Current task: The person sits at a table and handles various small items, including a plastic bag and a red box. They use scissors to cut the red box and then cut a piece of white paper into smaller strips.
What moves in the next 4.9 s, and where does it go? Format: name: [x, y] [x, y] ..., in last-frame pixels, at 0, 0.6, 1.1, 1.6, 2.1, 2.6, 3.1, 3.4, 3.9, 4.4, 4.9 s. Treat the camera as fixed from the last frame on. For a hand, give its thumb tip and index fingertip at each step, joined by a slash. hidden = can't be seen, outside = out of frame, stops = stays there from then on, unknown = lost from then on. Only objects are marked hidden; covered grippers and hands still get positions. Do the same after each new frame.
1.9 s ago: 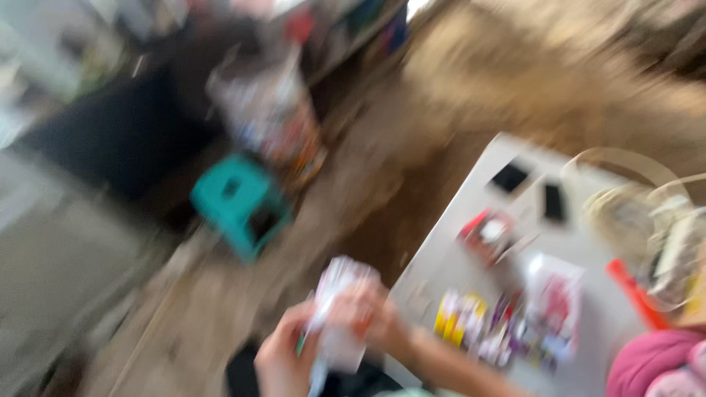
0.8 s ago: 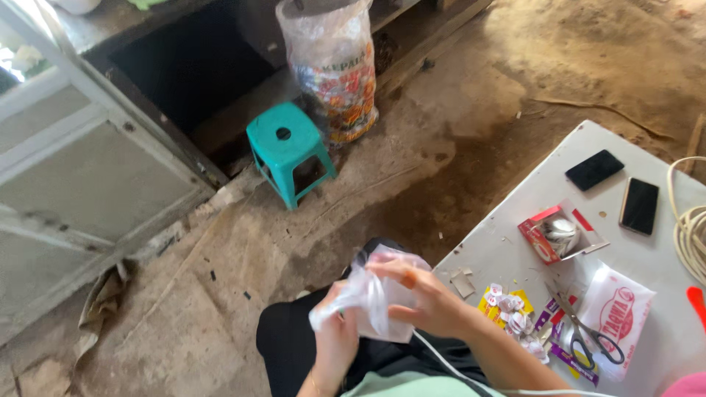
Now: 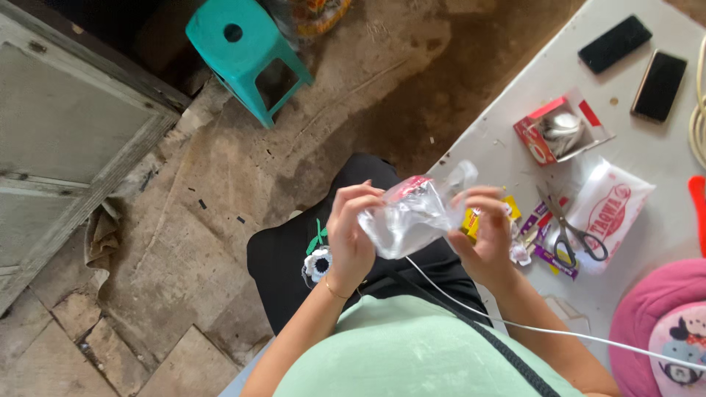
clear plastic bag: [410, 215] [400, 215] [396, 220] [430, 251] [448, 245] [449, 241] [448, 241] [449, 240] [451, 241] [448, 239] [445, 242]
red tea box with lid: [555, 130] [555, 130] [555, 130] [555, 130] [555, 130] [555, 130] [555, 130] [555, 130] [556, 124] [544, 119] [539, 125]
cut-open empty red tea box: [410, 204] [393, 206] [393, 215] [431, 259] [447, 250] [446, 245] [446, 245] [448, 244] [450, 245] [447, 244] [444, 245]
bunch of white tea bags: [414, 221] [409, 218] [418, 223] [429, 229] [684, 117] [645, 117] [678, 100] [663, 90] [650, 102] [609, 109] [609, 109]
left hand: [370, 217]/[382, 203] [397, 247]/[383, 237] [439, 295]/[414, 255] [426, 264]/[423, 189] [430, 280]/[425, 208] [432, 273]/[428, 212] [427, 269]/[427, 212] [427, 267]/[428, 214] [428, 267]/[428, 215] [425, 266]/[426, 211] [424, 269]/[424, 217]
right hand: [447, 223]/[466, 207] [442, 210]/[442, 204] [384, 226]/[378, 218] [439, 244]/[424, 227] [549, 146]/[564, 137] [539, 154]/[542, 148] [565, 149]/[573, 135] [546, 140]/[550, 132] [535, 156]/[545, 119] [545, 136]/[567, 117] [562, 123]/[574, 112]

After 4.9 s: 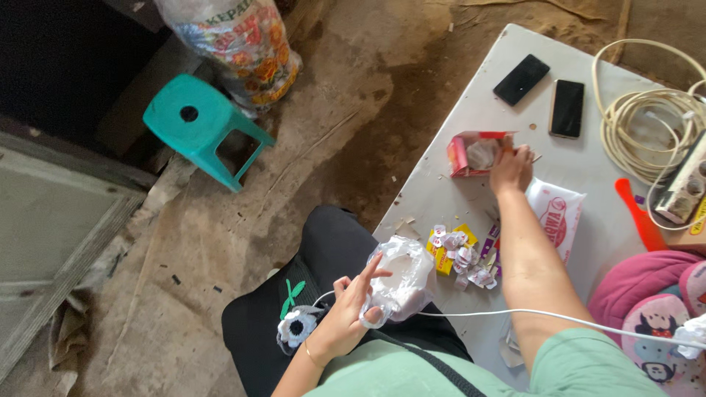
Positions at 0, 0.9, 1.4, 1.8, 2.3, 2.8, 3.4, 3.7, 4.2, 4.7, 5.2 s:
clear plastic bag: [399, 278] [398, 275] [396, 274] [395, 278] [392, 278] [393, 276] [391, 272] [393, 265] [397, 257] [416, 234] [452, 256]
red tea box with lid: [478, 153] [467, 156] [466, 154] [463, 160] [461, 161] [460, 158] [483, 124] [488, 120] stops
cut-open empty red tea box: [399, 281] [397, 280] [395, 280] [390, 285] [386, 286] [388, 282] [389, 277] [388, 271] [391, 267] [395, 241] [438, 263]
left hand: [381, 308]/[380, 256] [376, 301]/[379, 256] [373, 300]/[377, 254] [370, 302]/[377, 259] [369, 304]/[375, 259] [369, 302]/[376, 257] [375, 304]/[370, 250] [401, 318]/[359, 237] [396, 302]/[368, 231] [361, 225]/[364, 218] [409, 230]/[411, 224]
right hand: [499, 148]/[506, 137] [491, 154]/[496, 142] [516, 150]/[538, 128] [486, 173]/[490, 157] [472, 177]/[472, 165] [464, 174]/[464, 163] [474, 152]/[479, 123] [442, 183]/[442, 193] [394, 247]/[384, 238] [432, 229]/[424, 218] [462, 235]/[465, 226]

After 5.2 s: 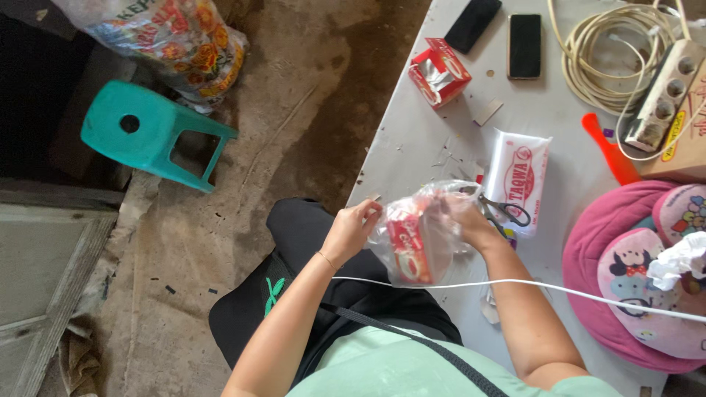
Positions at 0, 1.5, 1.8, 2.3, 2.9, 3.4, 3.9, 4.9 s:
clear plastic bag: [425, 232] [378, 196] [384, 178] [375, 203] [368, 204] [365, 217] [358, 221] [339, 184]
cut-open empty red tea box: [410, 243] [438, 169] [438, 169] [438, 169] [438, 169] [437, 152] [581, 155] [583, 158]
black-handled scissors: [496, 210] [496, 210] [496, 210] [496, 210] [530, 193] [533, 205] stops
left hand: [375, 215]/[376, 208] [366, 217]/[385, 186] [354, 207]/[369, 191] [364, 214]/[374, 204] [364, 228]/[345, 222] [359, 239]/[354, 232] [339, 233]/[341, 225] [317, 203]/[312, 190]
right hand: [434, 207]/[436, 197] [450, 230]/[462, 209] [462, 224]/[478, 206] [452, 237]/[470, 223] [522, 197]/[526, 180] [468, 158]/[474, 144] [558, 159]/[583, 149] [439, 113]/[462, 93]

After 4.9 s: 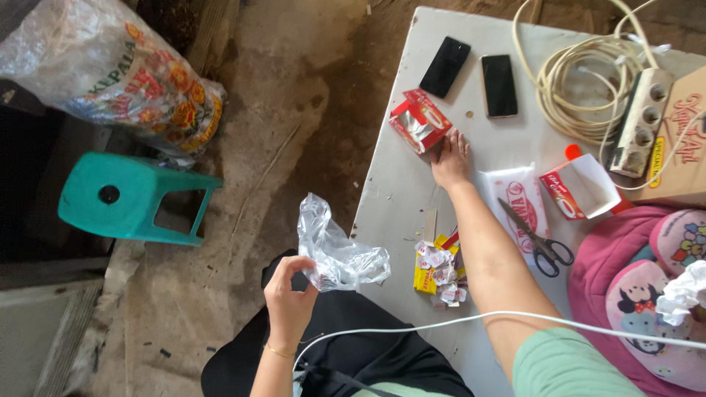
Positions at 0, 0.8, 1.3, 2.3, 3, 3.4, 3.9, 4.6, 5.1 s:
clear plastic bag: [336, 254] [314, 272] [260, 293] [298, 317] [362, 282] [388, 291] [383, 262] [416, 273] [358, 269]
bunch of yellow, purple and white paper scraps: [439, 268] [439, 268] [439, 268] [446, 280] [443, 261] [505, 253] [478, 304] [410, 269] [358, 291]
left hand: [315, 277]/[308, 265] [295, 299]/[283, 296] [228, 320]/[216, 324] [259, 337]/[255, 337] [352, 290]/[341, 293] [357, 277]/[361, 268] [408, 303]/[406, 262] [398, 303]/[388, 265] [357, 301]/[338, 258]
right hand: [430, 150]/[450, 128] [362, 192]/[367, 166] [365, 268]/[354, 251] [410, 258]/[421, 229] [441, 257]/[438, 252] [504, 243]/[520, 227] [474, 283]/[468, 255] [405, 266]/[398, 244] [429, 269]/[456, 247]

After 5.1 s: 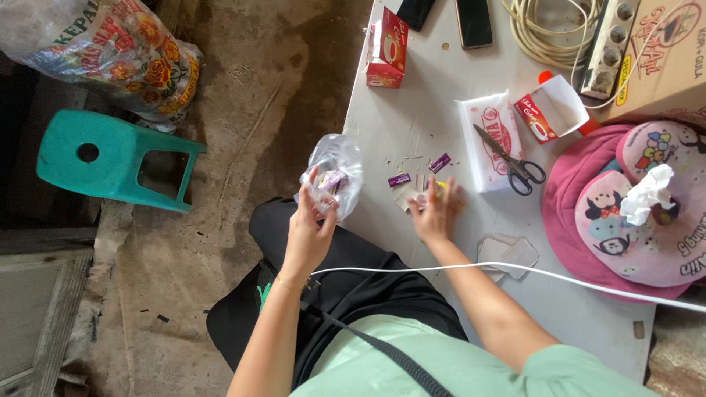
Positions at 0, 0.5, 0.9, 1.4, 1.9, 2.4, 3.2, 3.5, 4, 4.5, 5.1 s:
clear plastic bag: [334, 176] [346, 192] [350, 192] [344, 192] [333, 186] [343, 187] [337, 188] [341, 191] [339, 196] [340, 197] [324, 203]
bunch of yellow, purple and white paper scraps: [332, 183] [344, 193] [350, 193] [342, 196] [329, 185] [342, 184] [334, 185] [338, 189] [337, 196] [338, 198] [321, 202]
left hand: [335, 207]/[314, 167] [337, 224]/[321, 185] [354, 231]/[341, 187] [351, 228]/[330, 185] [325, 218]/[299, 183] [332, 217]/[308, 177] [330, 221]/[305, 185] [334, 223]/[311, 186] [331, 227]/[306, 199] [339, 231]/[316, 190] [315, 236]/[291, 206]
right hand: [409, 200]/[433, 175] [391, 177]/[387, 172] [421, 163]/[429, 143] [345, 169]/[339, 163] [390, 188]/[411, 158] [403, 163]/[414, 139] [383, 196]/[388, 180] [395, 209]/[387, 187] [399, 191]/[389, 182] [378, 188]/[371, 175] [389, 191]/[407, 165]

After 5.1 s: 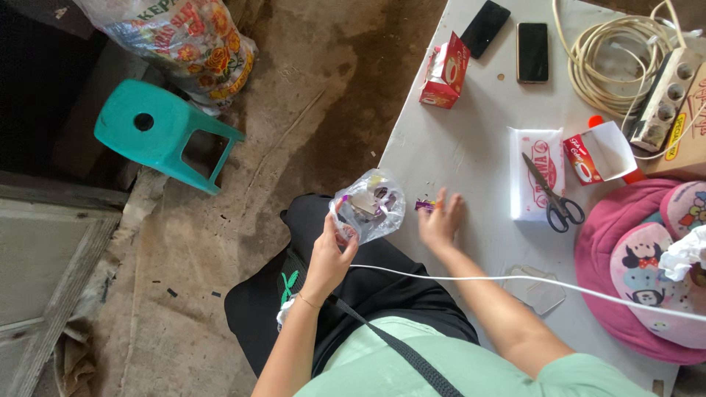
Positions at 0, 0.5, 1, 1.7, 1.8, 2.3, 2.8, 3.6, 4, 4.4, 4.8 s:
clear plastic bag: [370, 206] [375, 209] [375, 208] [380, 206] [376, 206] [371, 207] [371, 204] [358, 142] [369, 175] stops
bunch of yellow, purple and white paper scraps: [370, 204] [374, 207] [373, 207] [378, 204] [374, 205] [370, 205] [367, 204] [355, 145] [367, 176] stops
left hand: [356, 236]/[339, 204] [363, 239]/[349, 200] [362, 239]/[348, 200] [365, 235]/[349, 200] [361, 235]/[342, 203] [354, 237]/[335, 204] [357, 236]/[338, 202] [352, 156]/[330, 118] [363, 202]/[357, 174] stops
right hand: [422, 210]/[445, 188] [424, 222]/[419, 212] [429, 222]/[428, 215] [439, 173]/[435, 167] [429, 187]/[431, 174] [442, 241]/[429, 228] [433, 231]/[430, 228] [440, 239]/[463, 216] [409, 231]/[431, 207] [385, 203]/[405, 181] [391, 179]/[411, 157]

